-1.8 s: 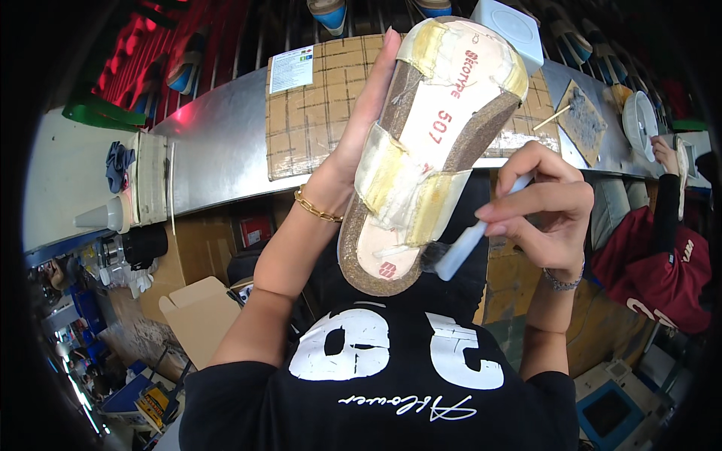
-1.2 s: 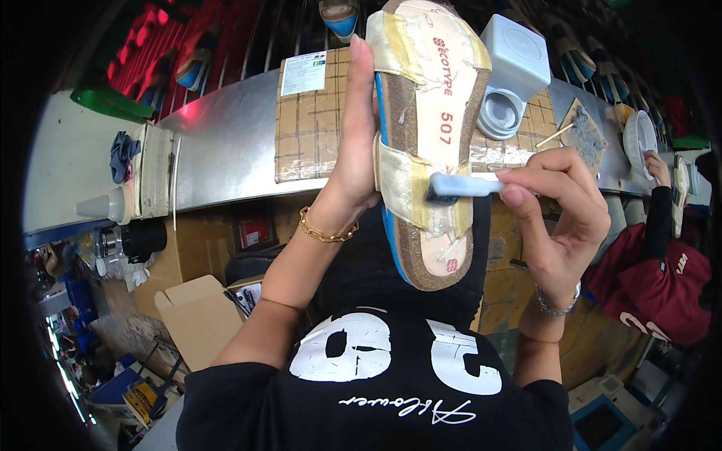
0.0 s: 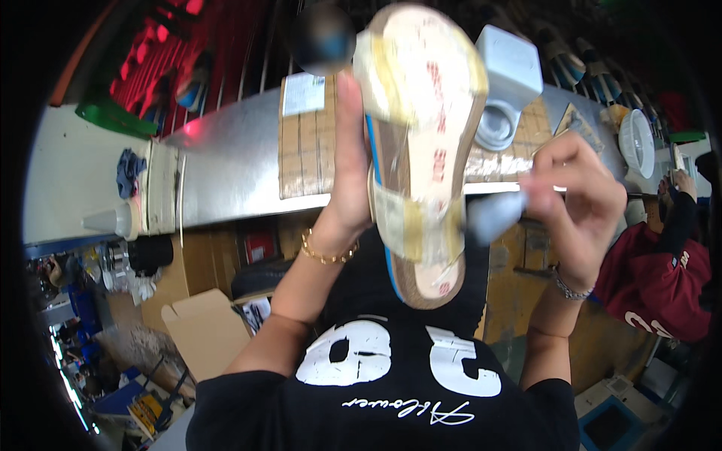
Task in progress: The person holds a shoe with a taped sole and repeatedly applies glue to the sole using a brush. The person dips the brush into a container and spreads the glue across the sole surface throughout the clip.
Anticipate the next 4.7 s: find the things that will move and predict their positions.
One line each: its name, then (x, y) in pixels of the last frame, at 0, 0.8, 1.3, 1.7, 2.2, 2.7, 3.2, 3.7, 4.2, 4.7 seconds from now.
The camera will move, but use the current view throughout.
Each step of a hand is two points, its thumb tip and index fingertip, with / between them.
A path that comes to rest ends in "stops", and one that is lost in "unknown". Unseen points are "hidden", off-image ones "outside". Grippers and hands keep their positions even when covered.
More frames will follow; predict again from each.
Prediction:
pale blue glue brush: (502, 211) (539, 138) (507, 145) (542, 154) (510, 130) (506, 135) (507, 153) (535, 133) (529, 169) (524, 125)
cream strap sandal on blue last: (421, 158) (240, 43) (238, 52) stops
cream strap sandal on blue last: (325, 37) (325, 37) (325, 37) (301, 13) (307, 116) (356, 186) (455, 190) (465, 197) (465, 200) (458, 182)
left hand: (323, 74)/(425, 66) (218, 48)/(259, 39) (291, 2)/(295, 16) (277, 3)/(292, 4) (248, 157)/(285, 58) (415, 179)/(329, 110) (439, 173)/(409, 114) (435, 189)/(415, 117) (435, 180)/(409, 113) (448, 183)/(398, 105)
right hand: (518, 200)/(516, 178) (544, 145)/(534, 142) (509, 163)/(506, 147) (550, 172)/(550, 154) (527, 140)/(529, 130) (524, 144)/(515, 147) (535, 162)/(538, 139) (562, 143)/(570, 120) (558, 175)/(560, 148) (553, 146)/(554, 121)

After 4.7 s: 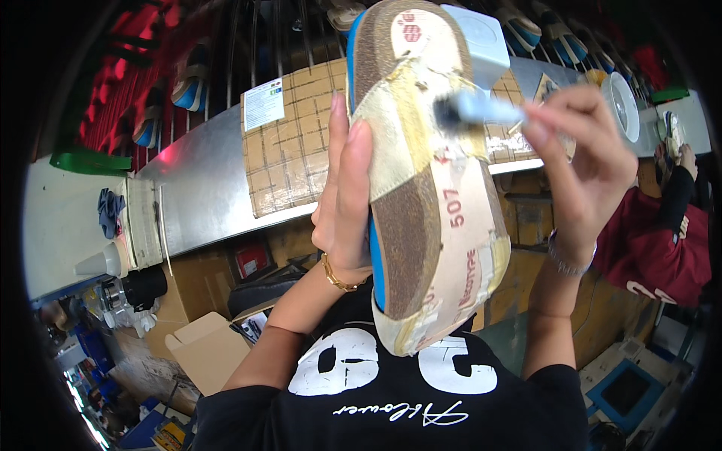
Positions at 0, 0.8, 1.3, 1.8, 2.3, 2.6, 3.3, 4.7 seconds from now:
pale blue glue brush: (493, 110) (487, 171) (483, 238) (477, 156) (434, 190) (447, 213) (456, 269) (418, 261)
cream strap sandal on blue last: (429, 180) (412, 178) (406, 183) (416, 189) (389, 165) (393, 173) (412, 182) (374, 168)
left hand: (415, 185)/(342, 113) (384, 173)/(317, 88) (364, 166)/(310, 89) (405, 138)/(315, 82) (387, 119)/(306, 80) (386, 120)/(307, 80) (399, 138)/(323, 73) (373, 137)/(336, 81)
right hand: (528, 130)/(526, 102) (521, 173)/(521, 143) (505, 234)/(511, 206) (503, 173)/(500, 147) (474, 198)/(475, 171) (478, 219)/(482, 193) (476, 259)/(483, 235) (451, 257)/(437, 249)

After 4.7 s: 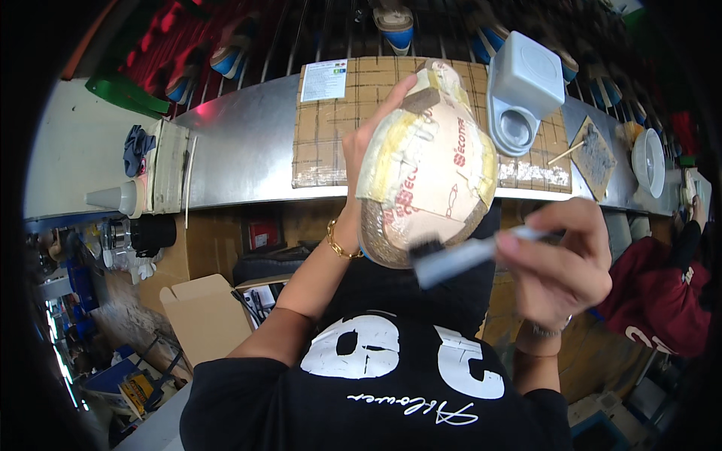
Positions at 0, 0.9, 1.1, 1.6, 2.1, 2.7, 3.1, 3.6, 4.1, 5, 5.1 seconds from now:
pale blue glue brush: (468, 256) (494, 246) (588, 240) (525, 140) (569, 124) (553, 135) (546, 185) (541, 209) (541, 135) (513, 169) (510, 180)
cream strap sandal on blue last: (426, 167) (412, 188) (382, 149) (375, 155) (450, 179) (499, 185) (502, 191) (500, 200) (491, 202) (471, 196) (471, 196)
left hand: (432, 137)/(410, 77) (416, 132)/(427, 93) (408, 169)/(390, 104) (311, 89)/(425, 89) (401, 126)/(454, 135) (465, 200)/(490, 174) (468, 204)/(498, 177) (464, 172)/(512, 176) (439, 116)/(499, 128) (418, 99)/(495, 120) (414, 97)/(494, 122)
right hand: (493, 260)/(494, 246) (506, 249)/(512, 226) (574, 226)/(583, 202) (544, 150)/(545, 146) (581, 151)/(592, 135) (578, 161)/(589, 139) (566, 193)/(582, 173) (562, 212)/(578, 194) (561, 172)/(565, 152) (542, 176)/(549, 157) (542, 185)/(546, 165)

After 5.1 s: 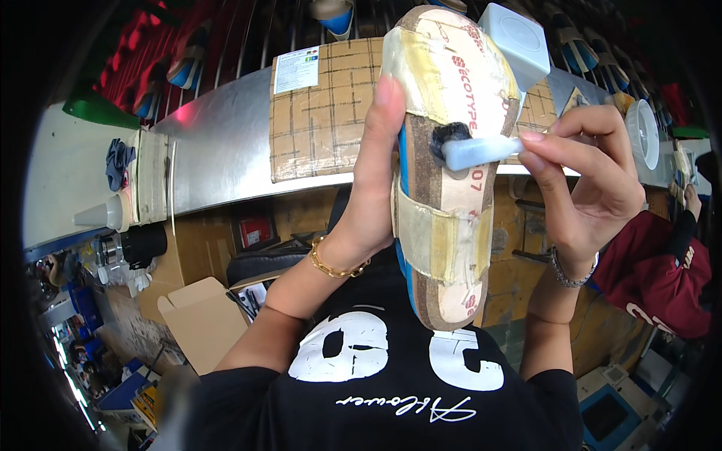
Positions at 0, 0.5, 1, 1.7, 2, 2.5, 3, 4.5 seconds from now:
pale blue glue brush: (491, 149) (481, 194) (476, 243) (462, 191) (467, 196) (459, 254) (462, 276) (434, 63)
cream strap sandal on blue last: (448, 169) (433, 164) (427, 166) (380, 121) (376, 123) (384, 128) (415, 150) (382, 133)
left hand: (369, 68)/(469, 88) (339, 56)/(450, 57) (329, 58)/(427, 54) (272, 63)/(357, 29) (255, 77)/(333, 33) (281, 50)/(378, 36) (336, 34)/(428, 39) (316, 74)/(390, 71)
right hand: (527, 152)/(529, 129) (515, 195)/(511, 165) (509, 243)/(506, 213) (492, 199)/(493, 173) (493, 213)/(497, 195) (483, 241)/(479, 222) (478, 257)/(477, 245) (473, 84)/(467, 68)

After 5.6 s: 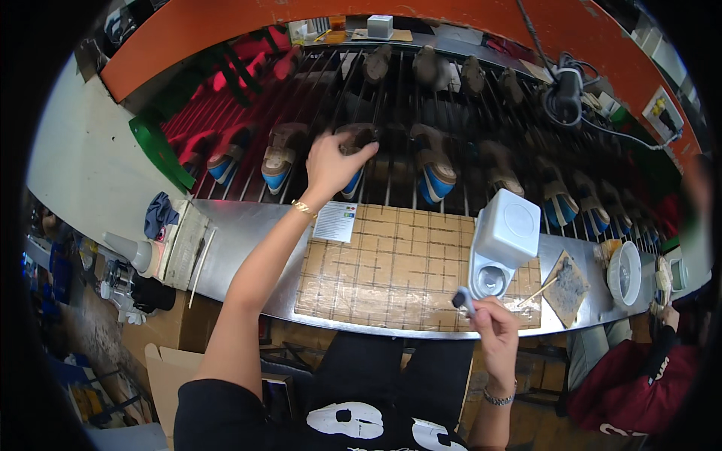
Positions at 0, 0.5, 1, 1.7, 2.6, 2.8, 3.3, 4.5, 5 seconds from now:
pale blue glue brush: (468, 306) (517, 291) (498, 277) (531, 276) (507, 315) (505, 323) (495, 347) (488, 333) (484, 357)
cream strap sandal on blue last: (354, 158) (328, 150) (355, 278) (420, 338) (447, 347) (446, 347) (445, 345) (436, 335) (433, 337)
left hand: (373, 148)/(353, 138) (298, 157)/(349, 159) (276, 335)/(305, 225) (431, 331)/(398, 271) (414, 333)/(406, 280) (416, 334)/(406, 282) (409, 334)/(395, 277) (429, 331)/(406, 269) (423, 322)/(386, 264)
right hand: (468, 315)/(465, 303) (526, 308)/(531, 295) (512, 291)/(513, 281) (542, 290)/(551, 279) (530, 322)/(537, 311) (527, 330)/(533, 317) (518, 351)/(520, 333) (510, 338)/(517, 326) (503, 361)/(508, 345)

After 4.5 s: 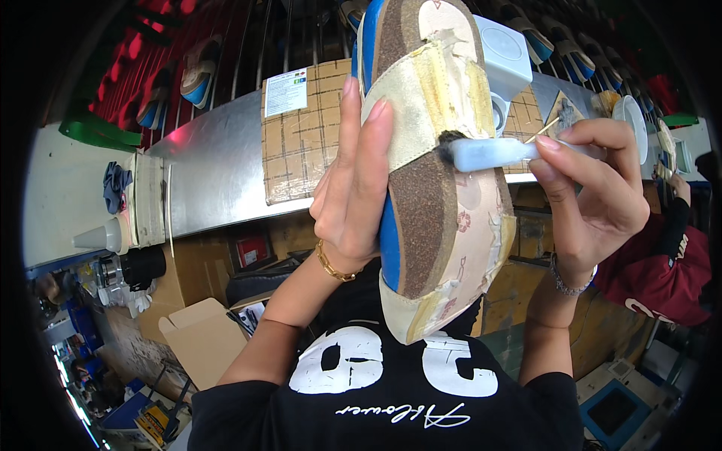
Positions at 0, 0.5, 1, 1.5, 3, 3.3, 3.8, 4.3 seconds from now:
pale blue glue brush: (504, 152) (505, 190) (481, 246) (471, 135) (463, 280) (463, 245) (436, 308) (446, 258)
cream strap sandal on blue last: (434, 171) (431, 175) (424, 179) (410, 160) (423, 175) (416, 166) (398, 164) (383, 178)
left hand: (424, 170)/(372, 95) (412, 157)/(344, 93) (426, 147)/(358, 83) (416, 124)/(336, 72) (404, 135)/(358, 73) (397, 127)/(351, 71) (381, 133)/(340, 79) (387, 135)/(359, 80)
right hand: (534, 161)/(543, 135) (530, 196)/(535, 168) (499, 245)/(509, 225) (504, 156)/(508, 134) (482, 276)/(492, 254) (484, 257)/(493, 225) (467, 296)/(456, 289) (470, 249)/(471, 231)

